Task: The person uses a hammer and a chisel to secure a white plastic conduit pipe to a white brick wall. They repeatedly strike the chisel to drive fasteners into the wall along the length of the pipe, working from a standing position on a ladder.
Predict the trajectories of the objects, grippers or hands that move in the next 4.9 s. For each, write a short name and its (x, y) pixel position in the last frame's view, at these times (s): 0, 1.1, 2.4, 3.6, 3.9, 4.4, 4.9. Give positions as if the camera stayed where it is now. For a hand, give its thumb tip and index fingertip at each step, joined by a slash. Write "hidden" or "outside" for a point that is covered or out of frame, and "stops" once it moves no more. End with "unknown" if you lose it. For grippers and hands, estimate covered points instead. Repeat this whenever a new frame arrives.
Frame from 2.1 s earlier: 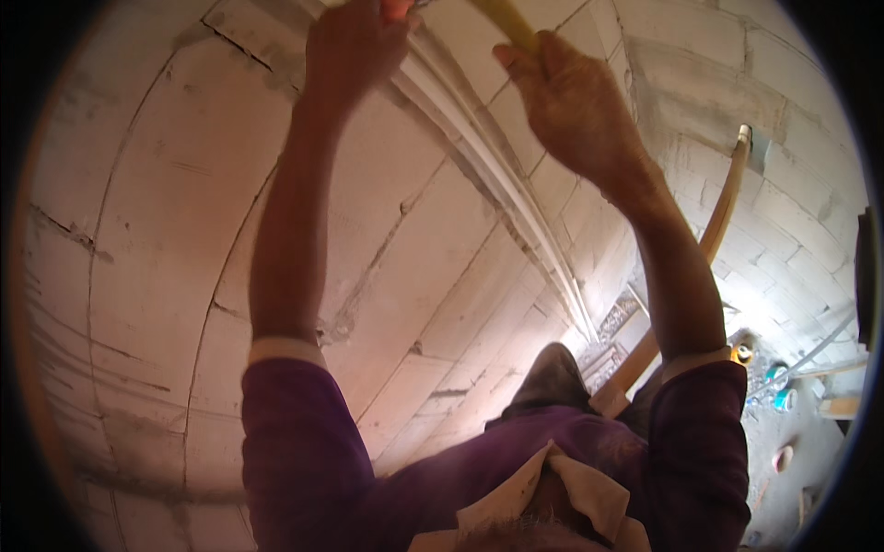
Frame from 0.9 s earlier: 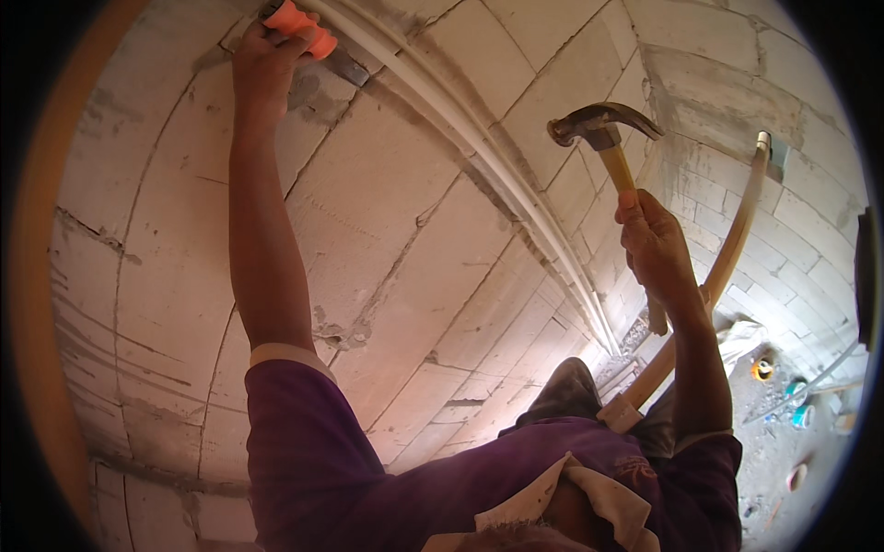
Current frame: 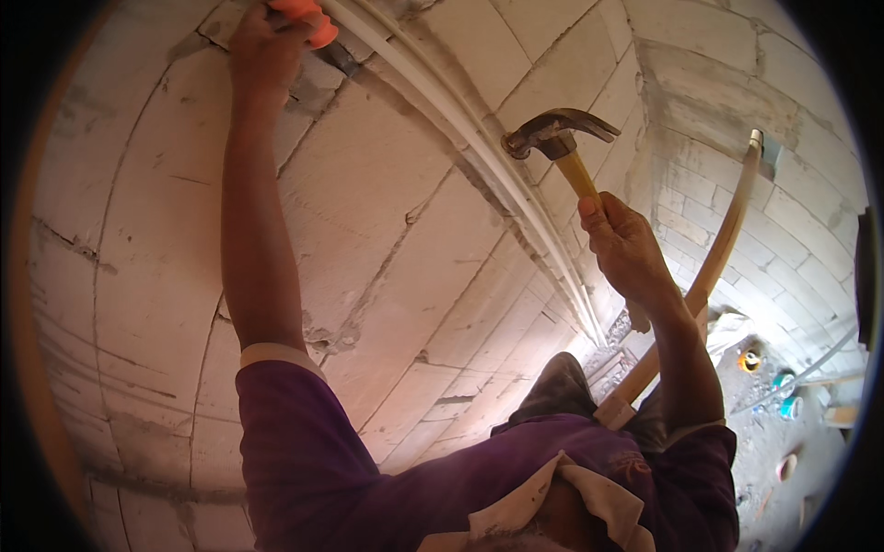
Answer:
claw hammer with yellow handle: (573, 171) (557, 178) outside outside outside outside outside
chisel with orange grip: (315, 26) (316, 28) (328, 19) (328, 26) (321, 35) (329, 34) (334, 38)
left hand: (309, 12)/(299, 1) (309, 19)/(286, 6) (317, 9)/(297, 16) (312, 15)/(277, 17) (305, 6)/(285, 11) (316, 20)/(278, 33) (320, 18)/(285, 36)
right hand: (584, 197)/(586, 233) (570, 202)/(582, 238) outside outside outside outside outside

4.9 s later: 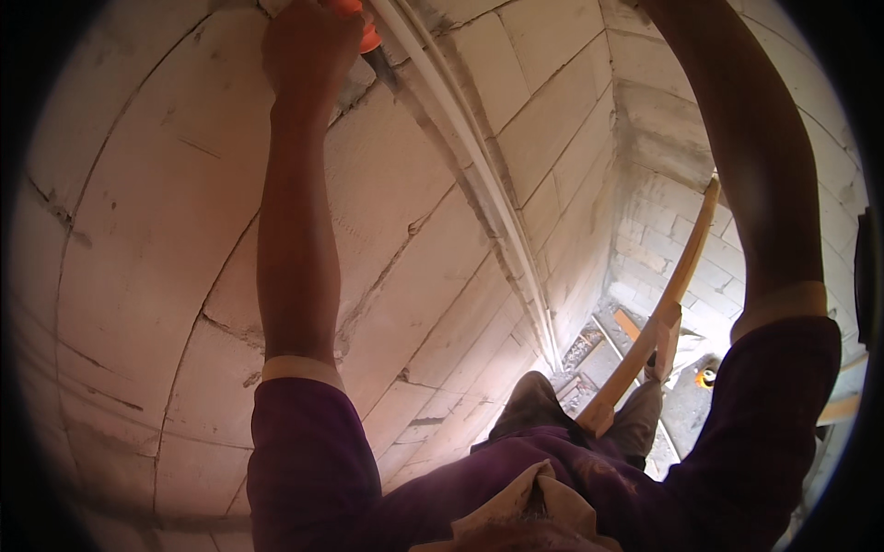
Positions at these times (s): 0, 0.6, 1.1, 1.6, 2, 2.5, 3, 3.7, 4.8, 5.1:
claw hammer with yellow handle: (611, 18) (597, 16) (612, 15) (637, 35) (659, 56) (587, 102) (503, 194) (540, 199) (613, 223) (610, 216)
chisel with orange grip: (366, 33) (365, 26) (360, 26) (356, 31) (366, 35) (374, 199) (365, 265) (452, 217) (439, 46) (444, 43)
left hand: (360, 9)/(316, 20) (361, 11)/(317, 18) (360, 12)/(317, 13) (359, 15)/(311, 20) (388, 12)/(339, 13) (405, 161)/(374, 156) (346, 213)/(342, 223) (452, 217)/(440, 182) (457, 53)/(445, 5) (459, 47)/outside
right hand: outside outside outside outside outside (596, 115)/(588, 147) (500, 230)/(511, 242) (523, 236)/(537, 245) (596, 244)/(593, 265) (602, 238)/(594, 264)

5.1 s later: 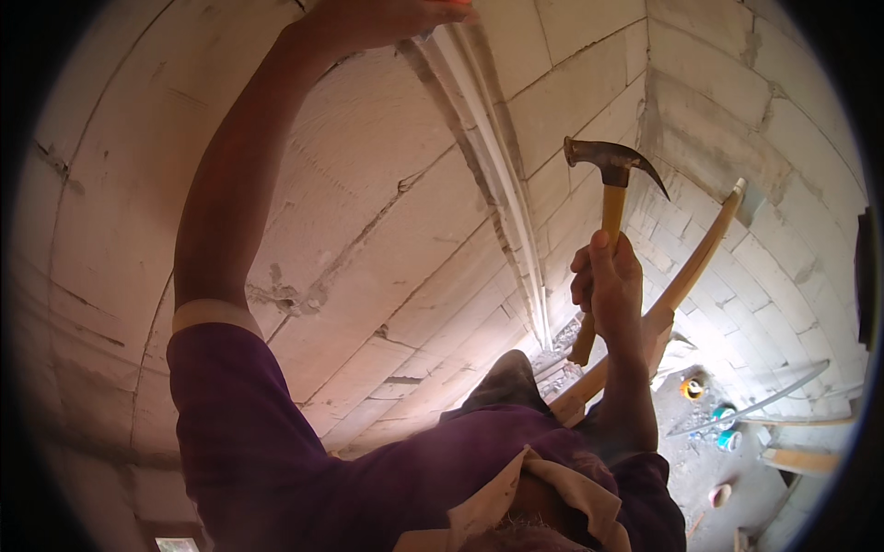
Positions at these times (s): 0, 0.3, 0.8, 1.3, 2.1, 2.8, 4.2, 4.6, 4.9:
claw hammer with yellow handle: (612, 207) (610, 204) (622, 158) (657, 75) (671, 100) (604, 107) (497, 66) (524, 112) (556, 139)
chisel with orange grip: (450, 4) (458, 4) (465, 9) outside outside (391, 5) (183, 301) (184, 277) (376, 1)
left hand: (466, 8)/outside (467, 11)/outside (469, 16)/outside (467, 23)/outside outside (402, 21)/outside (172, 283)/(161, 284) (182, 248)/(167, 245) (374, 11)/outside
right hand: (599, 228)/(587, 254) (602, 224)/(586, 253) (613, 182)/(594, 214) (611, 106)/(606, 133) (642, 119)/(625, 141) (592, 136)/(578, 160) (477, 92)/(490, 101) (509, 131)/(511, 149) (542, 162)/(537, 181)

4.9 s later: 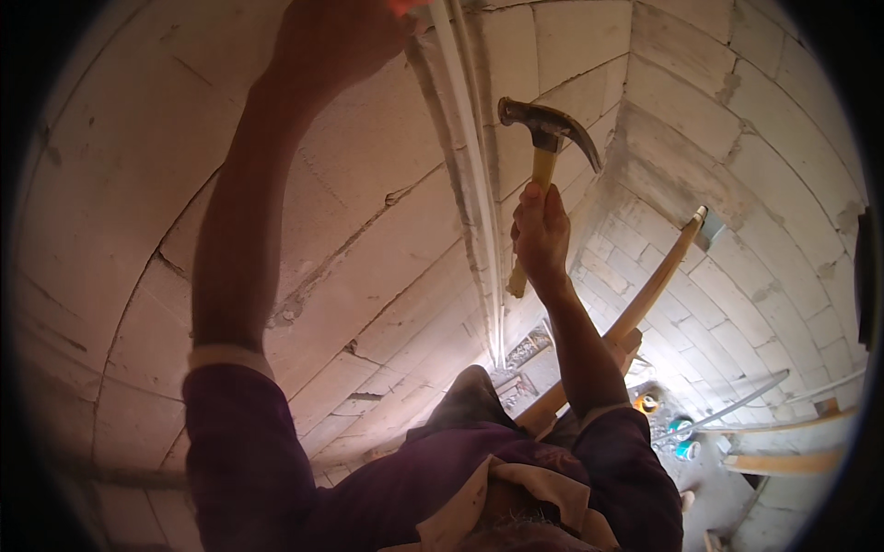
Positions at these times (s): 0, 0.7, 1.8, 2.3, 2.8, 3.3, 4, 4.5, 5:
claw hammer with yellow handle: (543, 166) (491, 128) (480, 86) (473, 76) (463, 46) (522, 42) (448, 21) (511, 14) (470, 10)
white plastic conduit pipes: (482, 186) (471, 55) (494, 224) (496, 212) (489, 181) (491, 174) (488, 164) (487, 156) (484, 155)
left hand: (400, 16)/outside outside outside outside outside outside outside stops
right hand: (529, 187)/(520, 204) (484, 146)/(486, 163) (474, 108)/(483, 119) (476, 97)/(483, 107) (464, 75)/(479, 86) (467, 58)/(474, 75) (454, 37)/(465, 53) (462, 32)/(475, 47) (453, 39)/(468, 51)

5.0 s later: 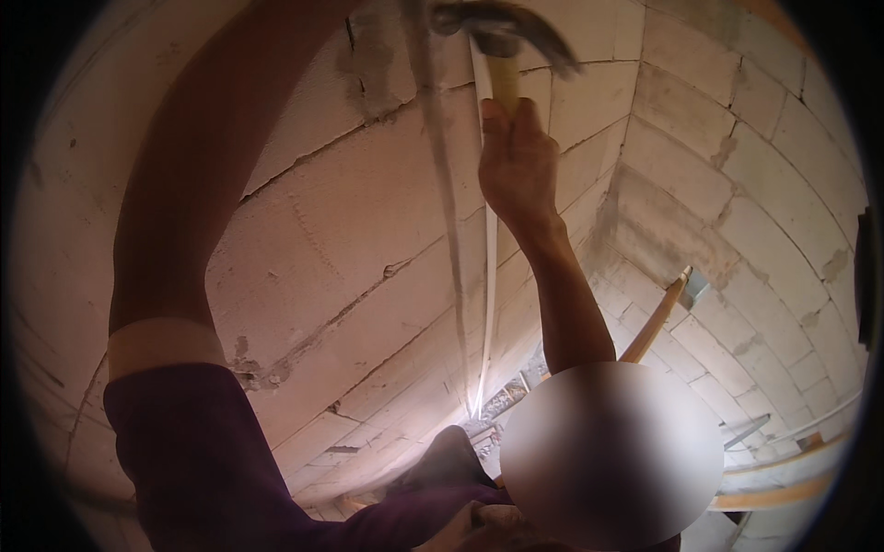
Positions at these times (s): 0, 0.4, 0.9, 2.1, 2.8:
claw hammer with yellow handle: (503, 79) (518, 95) (523, 94) (499, 121) (511, 128)
white plastic conduit pipes: (492, 232) (498, 245) (495, 246) (492, 258) (494, 259)
right hand: (481, 110)/(492, 123) (482, 120)/(493, 128) (481, 120)/(491, 128) (487, 155)/(495, 163) (495, 165)/(503, 173)

